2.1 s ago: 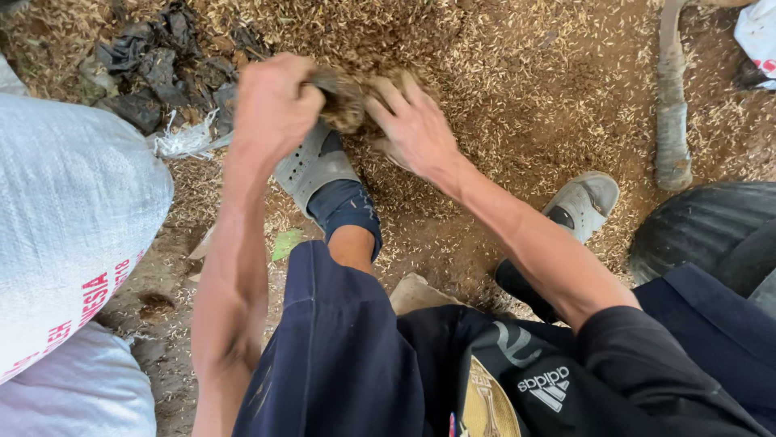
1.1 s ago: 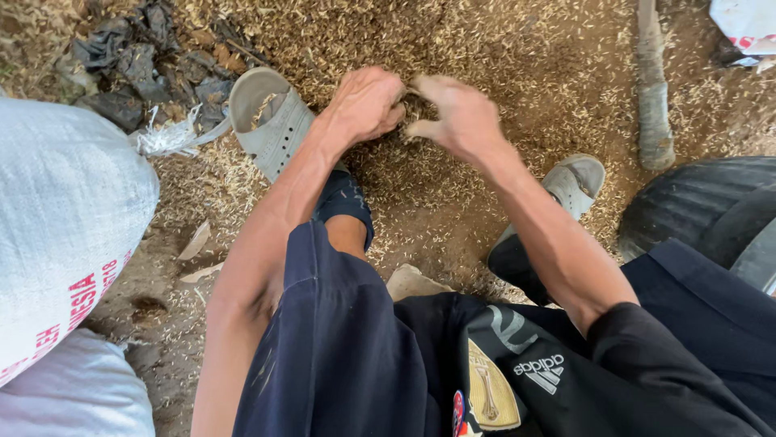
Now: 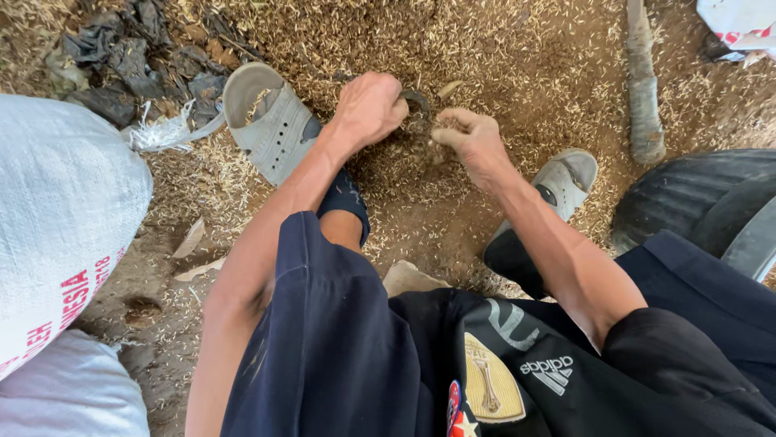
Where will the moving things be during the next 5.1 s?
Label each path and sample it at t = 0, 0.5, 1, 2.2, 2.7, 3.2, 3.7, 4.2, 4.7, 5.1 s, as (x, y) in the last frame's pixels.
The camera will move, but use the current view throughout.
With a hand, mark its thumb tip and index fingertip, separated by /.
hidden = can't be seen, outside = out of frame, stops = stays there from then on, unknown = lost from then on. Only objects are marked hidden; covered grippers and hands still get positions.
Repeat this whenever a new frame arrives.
small black plastic seedling bag: (412, 109) (419, 107) (420, 104) (424, 107) (416, 105) (413, 106) (373, 54) (409, 100) (413, 106) (406, 101)
left hand: (391, 107)/(379, 116) (397, 101)/(386, 110) (402, 92)/(389, 101) (405, 109)/(394, 115) (396, 100)/(389, 103) (396, 107)/(380, 108) (349, 57)/(334, 62) (397, 103)/(373, 107) (387, 103)/(373, 108) (387, 109)/(381, 108)
right hand: (433, 137)/(430, 128) (457, 112)/(442, 114) (464, 123)/(437, 98) (439, 109)/(437, 97) (430, 104)/(425, 103) (415, 101)/(417, 89) (386, 186)/(379, 150) (448, 139)/(442, 130) (438, 103)/(433, 76) (409, 100)/(408, 77)

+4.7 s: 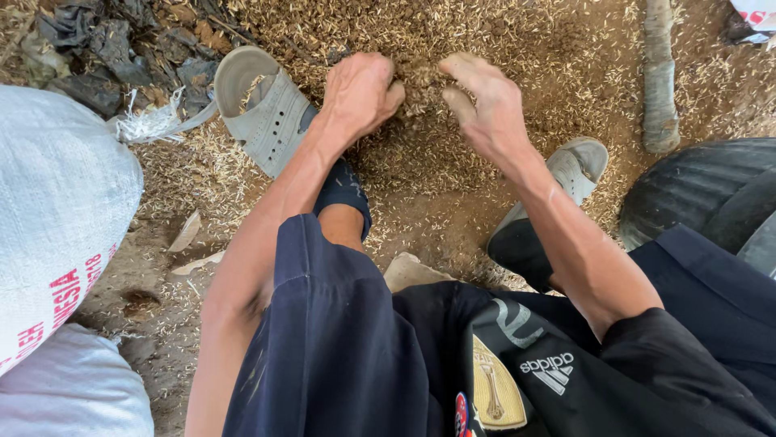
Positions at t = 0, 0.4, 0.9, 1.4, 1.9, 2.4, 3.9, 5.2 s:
left hand: (388, 89)/(373, 93) (388, 94)/(382, 93) (395, 87)/(370, 91) (360, 60)/(353, 57) (398, 83)/(382, 87) (393, 72)/(389, 73) (397, 83)/(386, 95) (409, 84)/(395, 93)
right hand: (442, 89)/(438, 60) (412, 85)/(411, 59) (454, 188)/(436, 157) (452, 98)/(442, 90) (403, 150)/(411, 100) (452, 48)/(423, 23) (439, 79)/(434, 50) (454, 135)/(460, 105)

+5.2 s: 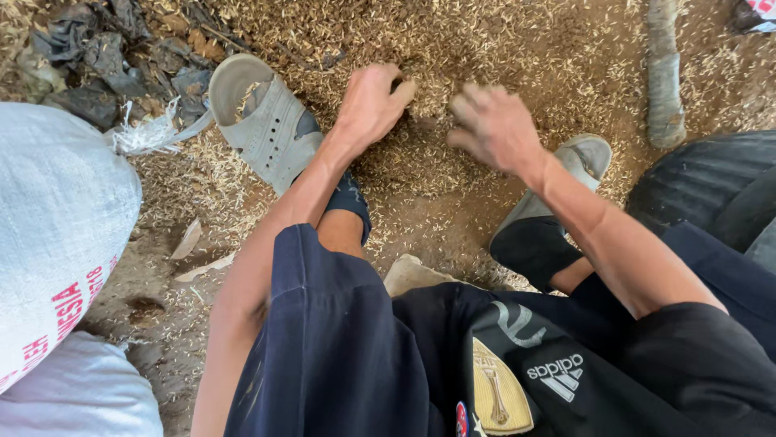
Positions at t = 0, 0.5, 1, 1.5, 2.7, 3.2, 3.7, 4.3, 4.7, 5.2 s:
small black plastic seedling bag: (422, 97) (419, 92) (412, 92) (373, 69) hidden outside (775, 250) outside (768, 241) hidden
left hand: (407, 85)/(393, 94) (386, 111)/(391, 47) (386, 90)/(393, 36) (350, 74)/(340, 16) (319, 88)/(299, 18) outside (649, 196)/(736, 141) (670, 208)/(763, 156) (708, 169)/outside outside
right hand: (454, 134)/(459, 104) (458, 101)/(451, 84) (406, 162)/(417, 106) (357, 70)/outside (536, 65)/(539, 73) outside (744, 248)/outside outside (753, 236)/outside outside

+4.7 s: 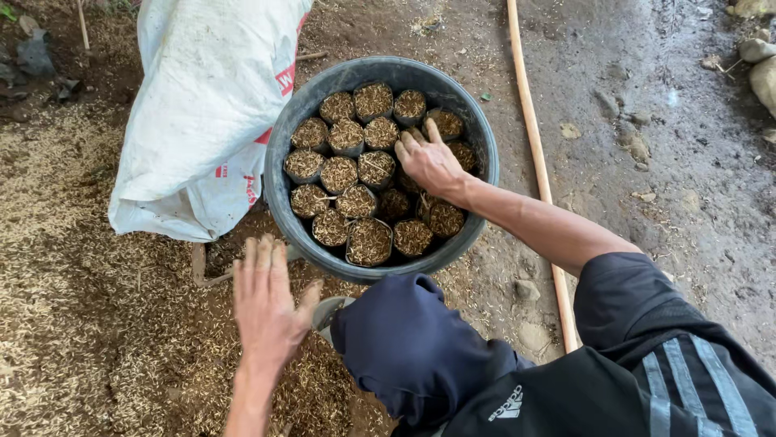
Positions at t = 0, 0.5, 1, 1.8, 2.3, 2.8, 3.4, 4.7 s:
short hand hoe with wrapped handle: (218, 277) (218, 277) (218, 277) (218, 277) (218, 277) (218, 277) (218, 277) (224, 295)
left hand: (315, 281)/(274, 242) outside unknown
right hand: (414, 155)/(402, 138) (348, 135)/(329, 125) (230, 397)/(221, 414) outside outside outside outside (206, 291)/(215, 277)

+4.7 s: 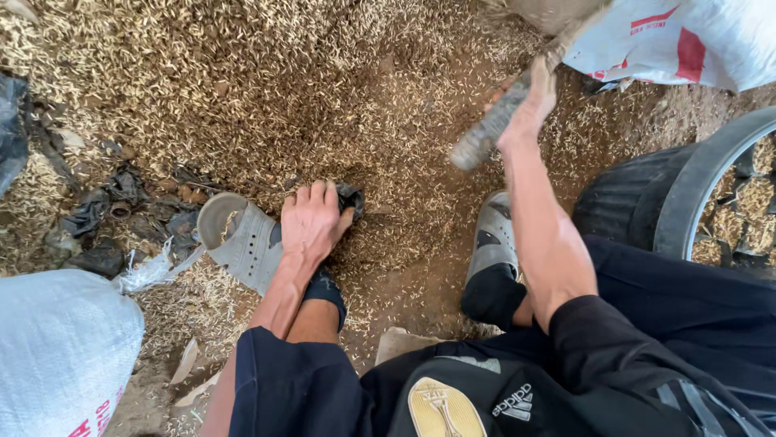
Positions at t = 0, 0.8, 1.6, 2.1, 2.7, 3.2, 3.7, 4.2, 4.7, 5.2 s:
small black plastic seedling bag: (347, 200) (300, 184) (263, 186) (314, 180) (334, 186) (323, 183) (328, 184) (340, 184) (330, 178) (327, 173)
short hand hoe with wrapped handle: (529, 83) (401, 131) (455, 110) (451, 138) (458, 72) stops
left hand: (346, 209)/(327, 187) (292, 190)/(287, 185) (246, 189)/(247, 183) (289, 182)/(294, 174) (316, 186)/(312, 167) (306, 181)/(310, 185) (315, 189)/(317, 174) (316, 180)/(317, 175) (313, 180)/(311, 179) (307, 170)/(303, 176)
right hand: (529, 57)/(528, 59) (411, 134)/(413, 97) (459, 127)/(436, 135) (448, 157)/(421, 159) (346, 171)/(350, 166) (370, 107)/(364, 80) (384, 155)/(373, 134) (374, 161)/(360, 163) (348, 181)/(346, 154) (351, 193)/(358, 173)

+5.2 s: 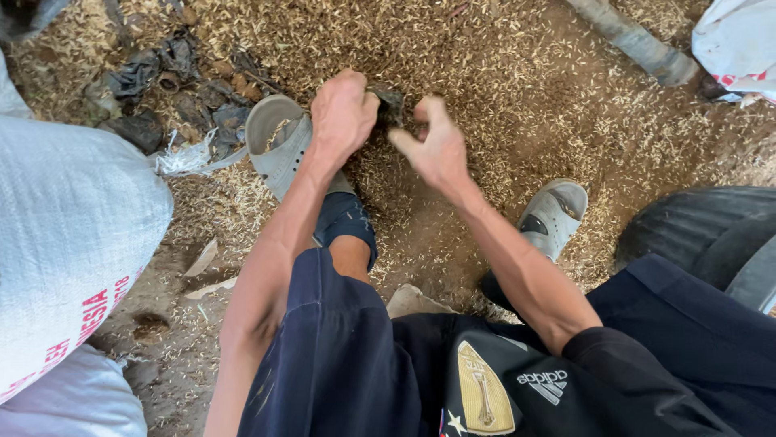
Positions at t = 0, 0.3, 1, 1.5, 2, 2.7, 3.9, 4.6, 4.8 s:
small black plastic seedling bag: (387, 104) (379, 96) (402, 120) (387, 98) (387, 105) (398, 103) (381, 96) (386, 99) (381, 107)
left hand: (366, 94)/(359, 101) (355, 97)/(351, 97) (373, 103)/(388, 86) (377, 95)/(360, 107) (364, 114)/(362, 108) (383, 108)/(370, 118) (371, 82)/(358, 89) (360, 103)/(351, 97) (362, 115)/(357, 112)
right hand: (406, 134)/(418, 115) (378, 186)/(366, 178) (427, 133)/(421, 100) (452, 102)/(446, 96) (407, 104)/(402, 85) (420, 97)/(406, 85) (416, 105)/(411, 97) (401, 102)/(396, 90) (390, 105)/(385, 82)

